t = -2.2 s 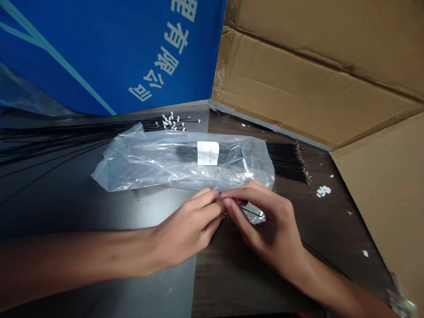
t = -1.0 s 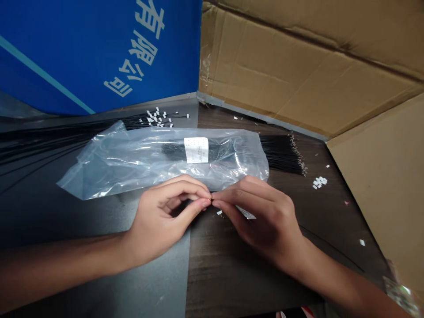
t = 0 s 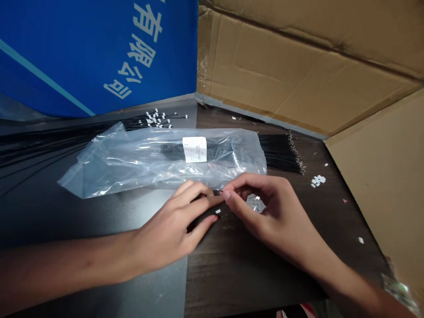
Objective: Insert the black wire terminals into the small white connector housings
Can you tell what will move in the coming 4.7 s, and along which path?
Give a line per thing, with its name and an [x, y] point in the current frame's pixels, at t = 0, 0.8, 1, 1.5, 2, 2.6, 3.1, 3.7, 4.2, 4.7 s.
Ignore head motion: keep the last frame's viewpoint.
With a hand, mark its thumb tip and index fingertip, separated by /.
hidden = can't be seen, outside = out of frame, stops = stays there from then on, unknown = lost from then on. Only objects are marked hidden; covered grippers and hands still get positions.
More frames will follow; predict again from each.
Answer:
thin black wire with metal terminals: [291, 216] [285, 220] [281, 218] [268, 212] [263, 215] [267, 214] [267, 216] [268, 217] stops
small white connector housing: [218, 211] [216, 217] [214, 208] [208, 196] [204, 200] [207, 195] [205, 193] [207, 193] [209, 195] [210, 202]
left hand: [212, 212]/[226, 205] [214, 215]/[223, 221] [212, 206]/[216, 214] [207, 199]/[208, 203] [210, 204]/[207, 202] [209, 200]/[213, 200] [210, 199]/[208, 199] [209, 200]/[211, 200] [209, 200]/[213, 201] [209, 206]/[217, 211]
right hand: [225, 196]/[222, 204] [228, 194]/[223, 204] [227, 194]/[224, 202] [216, 195]/[215, 205] [213, 198]/[210, 206] [213, 194]/[212, 204] [213, 198]/[212, 209] [214, 202]/[214, 212] [213, 205]/[212, 215] [215, 214]/[215, 222]

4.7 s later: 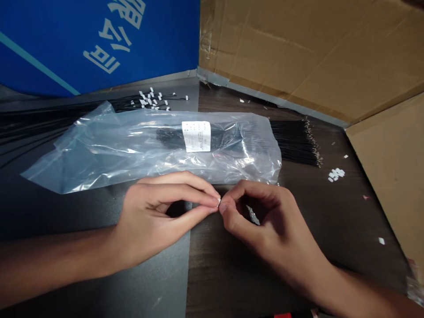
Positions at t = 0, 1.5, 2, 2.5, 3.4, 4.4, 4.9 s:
right hand: [223, 213]/[223, 223] [212, 237]/[205, 210] [334, 142]/[325, 145] [326, 166]/[329, 166] [324, 148]/[326, 147] [221, 205]/[211, 208] [295, 136]/[285, 137]

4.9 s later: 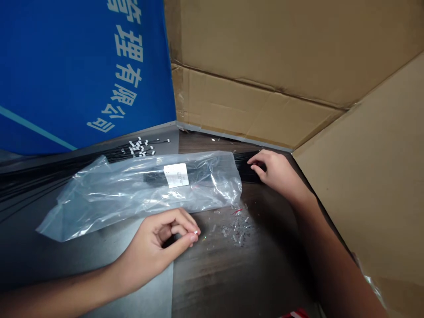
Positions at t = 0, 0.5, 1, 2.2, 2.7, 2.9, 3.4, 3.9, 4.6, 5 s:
small white connector housing: [196, 232] [199, 232] [200, 235] hidden hidden hidden [192, 218] [192, 224] hidden hidden
thin black wire with metal terminals: hidden hidden [219, 165] [223, 166] [230, 179] [234, 186] [250, 219] [238, 231] [246, 234] [245, 233]
left hand: [197, 234]/[193, 241] [200, 235]/[195, 242] [200, 234]/[196, 242] [166, 179]/[168, 182] [167, 179]/[169, 181] [174, 192]/[178, 194] [195, 224]/[193, 217] [195, 229]/[197, 223] [193, 223]/[193, 224] [195, 223]/[195, 220]
right hand: [255, 165]/[248, 166] [266, 165]/[263, 166] [273, 149]/[277, 144] [292, 135]/[294, 146] unknown

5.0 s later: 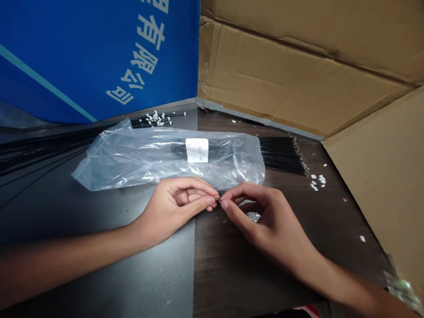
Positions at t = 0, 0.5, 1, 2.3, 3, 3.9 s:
thin black wire with metal terminals: [278, 216] [269, 233] [269, 222] [271, 222] [268, 222] [270, 218]
right hand: [221, 206]/[217, 208] [230, 201]/[221, 204] [223, 204]/[216, 205] [225, 209]/[219, 211] [223, 211]/[217, 212] [232, 201]/[227, 209]

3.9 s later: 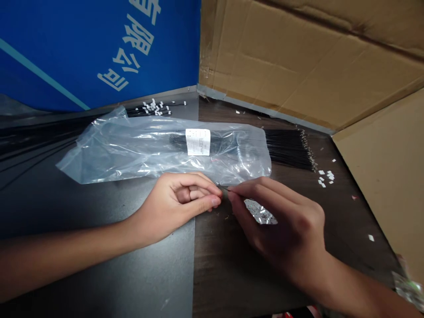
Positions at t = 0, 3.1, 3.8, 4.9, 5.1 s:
thin black wire with metal terminals: [278, 216] [253, 224] [262, 208] [289, 225] [291, 228]
left hand: [222, 203]/[222, 198] [217, 193]/[210, 201] [216, 191]/[209, 199] [222, 200]/[218, 196] [221, 199]/[217, 197]

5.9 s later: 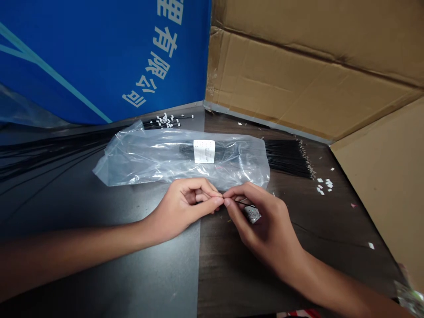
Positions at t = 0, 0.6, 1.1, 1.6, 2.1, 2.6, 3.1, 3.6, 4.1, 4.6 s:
small white connector housing: hidden [223, 195] [223, 199] [224, 196] [224, 198] [224, 198] [224, 199] [224, 202] stops
thin black wire with metal terminals: [295, 224] [299, 232] [298, 232] [297, 234] [298, 234] [299, 234] [300, 234] [299, 236] [296, 238] [296, 239]
left hand: [226, 202]/[217, 207] [225, 196]/[224, 192] [225, 200]/[224, 196] [225, 201]/[229, 194] [226, 203]/[229, 196] [224, 202]/[229, 196] [224, 204]/[229, 199] [220, 203]/[230, 203] [219, 208]/[229, 207] [220, 207]/[229, 205]
right hand: [228, 202]/[224, 206] [230, 201]/[231, 208] [230, 202]/[230, 208] [229, 201]/[229, 209] [227, 207]/[229, 212] [229, 209]/[231, 213] [228, 211]/[231, 214] [227, 211]/[232, 217] [223, 213]/[228, 217] [222, 212]/[229, 215]

